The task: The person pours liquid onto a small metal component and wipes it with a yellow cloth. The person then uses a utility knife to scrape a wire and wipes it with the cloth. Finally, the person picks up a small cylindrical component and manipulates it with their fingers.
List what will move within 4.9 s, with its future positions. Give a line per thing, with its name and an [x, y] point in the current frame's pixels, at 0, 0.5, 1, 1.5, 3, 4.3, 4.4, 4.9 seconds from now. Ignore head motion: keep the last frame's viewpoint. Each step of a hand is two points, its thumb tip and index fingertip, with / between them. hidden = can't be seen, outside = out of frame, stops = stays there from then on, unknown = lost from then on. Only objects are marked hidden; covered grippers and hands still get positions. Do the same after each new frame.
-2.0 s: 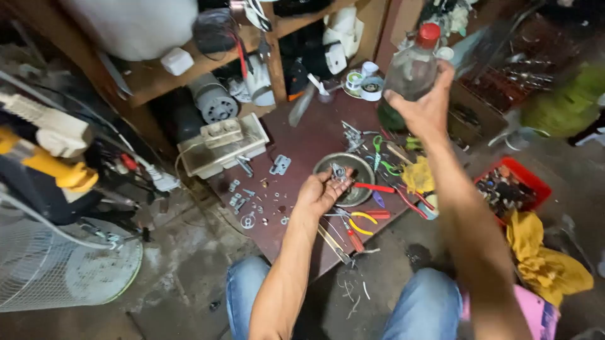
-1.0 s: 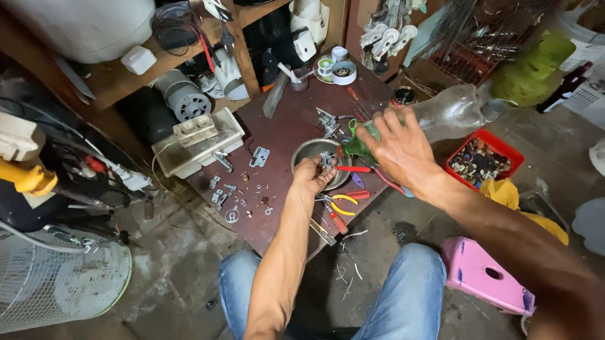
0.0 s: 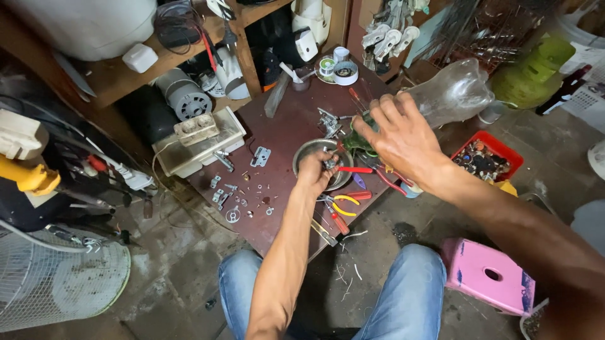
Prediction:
clear plastic bottle with red cap: [418, 110] [418, 102] [417, 99] [417, 100] [417, 99] [386, 84] [385, 61] [345, 62]
left hand: [330, 154]/[329, 151] [332, 157]/[330, 150] [335, 158]/[331, 151] [330, 156]/[320, 146] [322, 154]/[323, 147] [316, 164]/[329, 142] [333, 159]/[329, 139] [331, 164]/[325, 146]
right hand: [373, 128]/[361, 119] [370, 123]/[358, 112] [371, 123]/[358, 114] [370, 125]/[359, 116] [368, 125]/[357, 116] [368, 89]/[409, 52] [369, 64]/[409, 34] [329, 71]/[359, 50]

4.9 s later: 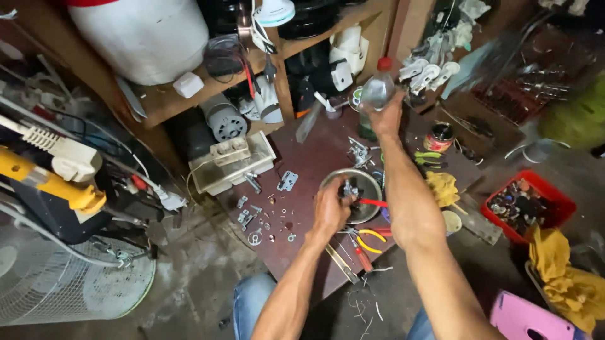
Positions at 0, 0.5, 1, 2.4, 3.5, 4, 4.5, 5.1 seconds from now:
small gray metal component: [350, 190] [358, 153] [365, 159] [375, 195] [398, 265] [373, 264] [373, 273] hidden
small stained yellow cloth: [441, 188] [441, 188] [436, 195] [430, 282] [439, 304] [412, 320] [400, 300] [398, 317]
left hand: [355, 200]/[351, 180] [366, 168]/[354, 139] [366, 178]/[363, 159] [372, 199]/[362, 186] [397, 274]/[387, 241] [363, 256]/[371, 239] [366, 259]/[383, 252] [374, 263]/[380, 274]
right hand: [361, 104]/[392, 86] [419, 143]/[449, 128] [432, 195]/[447, 177] [445, 256]/[446, 247] [451, 258]/[447, 250] [412, 278]/[412, 261] [386, 265]/[388, 256] [380, 277]/[383, 260]

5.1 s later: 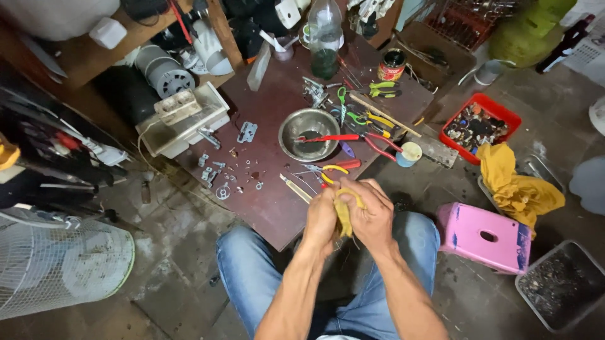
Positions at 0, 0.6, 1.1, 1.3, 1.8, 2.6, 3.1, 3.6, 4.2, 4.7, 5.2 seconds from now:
small gray metal component: hidden hidden hidden hidden [318, 207] [313, 237] [273, 241] [266, 239] [293, 228] [293, 214] [315, 213]
small stained yellow cloth: [344, 211] [345, 211] [335, 207] [338, 210] [338, 217] [331, 217] [298, 231] [298, 232] [330, 215] [337, 208] [332, 237]
red-handled screwdriver: hidden hidden hidden hidden hidden [324, 191] [324, 191] [330, 191] [374, 202] [383, 198] [357, 199]
left hand: [337, 189]/[344, 198] [324, 183]/[342, 194] [313, 185]/[333, 184] [325, 186]/[345, 186] [312, 187]/[326, 191] [307, 220]/[319, 219] [264, 225]/[273, 222] [255, 225]/[267, 210] [289, 208]/[304, 201] [314, 212]/[314, 198] [342, 217]/[351, 207]
right hand: [339, 195]/[341, 180] [353, 185]/[344, 197] [340, 201]/[338, 182] [344, 195]/[337, 201] [322, 215]/[326, 205] [333, 229]/[326, 205] [321, 224]/[318, 220] [332, 195]/[336, 182] [349, 208]/[353, 202] [362, 208]/[365, 189] [363, 200]/[351, 187]

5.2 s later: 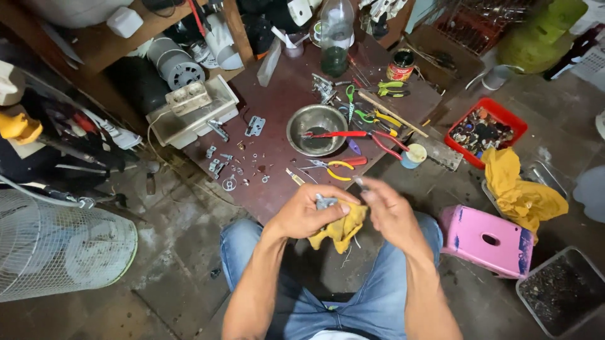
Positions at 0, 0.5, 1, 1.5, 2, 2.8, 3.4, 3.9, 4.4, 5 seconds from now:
small gray metal component: [325, 202] [317, 179] [348, 191] [342, 188] [348, 195] [337, 186] [354, 175] [354, 224] [357, 225] [345, 160]
small stained yellow cloth: [341, 226] [345, 213] [362, 209] [355, 200] [351, 233] [355, 244] [355, 204] [419, 261] [423, 247] [364, 209]
red-handled screwdriver: [366, 192] hidden hidden hidden hidden hidden [369, 208] hidden hidden [389, 206]
left hand: [352, 207]/[361, 197] [335, 163]/[339, 169] [344, 164]/[368, 189] [330, 157]/[350, 159] [342, 177]/[358, 180] [331, 154]/[340, 183] [344, 154]/[372, 163] [326, 203]/[363, 220] [325, 195]/[369, 215] [337, 139]/[354, 150]
right hand: [371, 194]/[360, 181] [372, 222]/[385, 241] [364, 205]/[370, 189] [356, 201]/[355, 194] [357, 214]/[355, 205] [359, 209]/[357, 207] [363, 203]/[363, 193] [430, 277]/[425, 246] [440, 238]/[432, 226] [372, 204]/[376, 191]

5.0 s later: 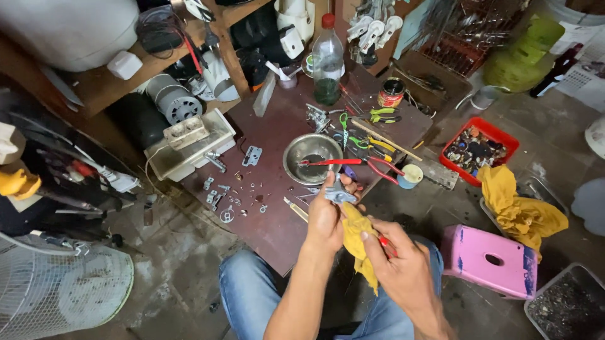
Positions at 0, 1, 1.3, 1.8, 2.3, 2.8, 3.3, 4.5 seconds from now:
small gray metal component: [338, 192] [318, 188] [321, 193] [320, 202] [319, 205] [328, 214] [335, 221] [340, 234]
small stained yellow cloth: [360, 243] [346, 236] [338, 244] [355, 256] [355, 256] [368, 246] [373, 222] [356, 224]
red-handled screwdriver: [384, 242] [372, 236] [359, 242] [378, 248] [376, 249] [386, 240] hidden [370, 228]
left hand: [330, 172]/[348, 182] [311, 164]/[322, 182] [310, 169]/[330, 189] [312, 173]/[330, 199] [313, 178]/[331, 202] [350, 204]/[364, 196] [321, 199]/[344, 201] [328, 211]/[340, 216]
right hand: [368, 237]/[371, 224] [355, 229]/[355, 217] [348, 236]/[345, 224] [358, 244]/[357, 235] [361, 245]/[359, 232] [365, 235]/[369, 211] [378, 211]/[374, 208] [348, 218]/[353, 215]

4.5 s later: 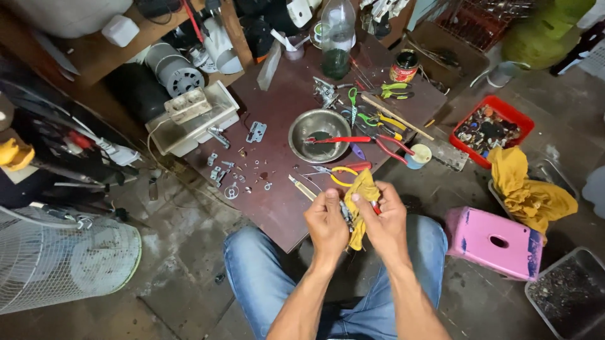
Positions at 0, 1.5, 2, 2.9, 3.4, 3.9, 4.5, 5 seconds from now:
small gray metal component: [345, 212] hidden hidden [279, 200] stops
small stained yellow cloth: [361, 203] [305, 205] [285, 208] [385, 151] [379, 121] stops
red-handled screwdriver: [376, 208] [389, 151] hidden hidden hidden hidden hidden hidden
pale yellow utility knife: [303, 188] [303, 188] [303, 188] [303, 188] [303, 188] [303, 188] [305, 203] [363, 214]
thin metal wires: [312, 178] [312, 178] [312, 178] [312, 178] [314, 187] [323, 218] [300, 209] [353, 208]
left hand: [333, 189]/[346, 195] [302, 211]/[296, 201] [281, 216]/[274, 205] [318, 211]/[315, 212] [316, 208]/[312, 213] [319, 209]/[322, 207] [300, 223]/[313, 219] [338, 228]/[345, 221]
right hand: [354, 197]/[359, 194] [385, 157]/[384, 150] [372, 145]/[372, 133] [383, 158]/[391, 145] [326, 198]/[327, 196] [327, 225]/[324, 227] [322, 218]/[328, 204] [342, 217]/[341, 210]

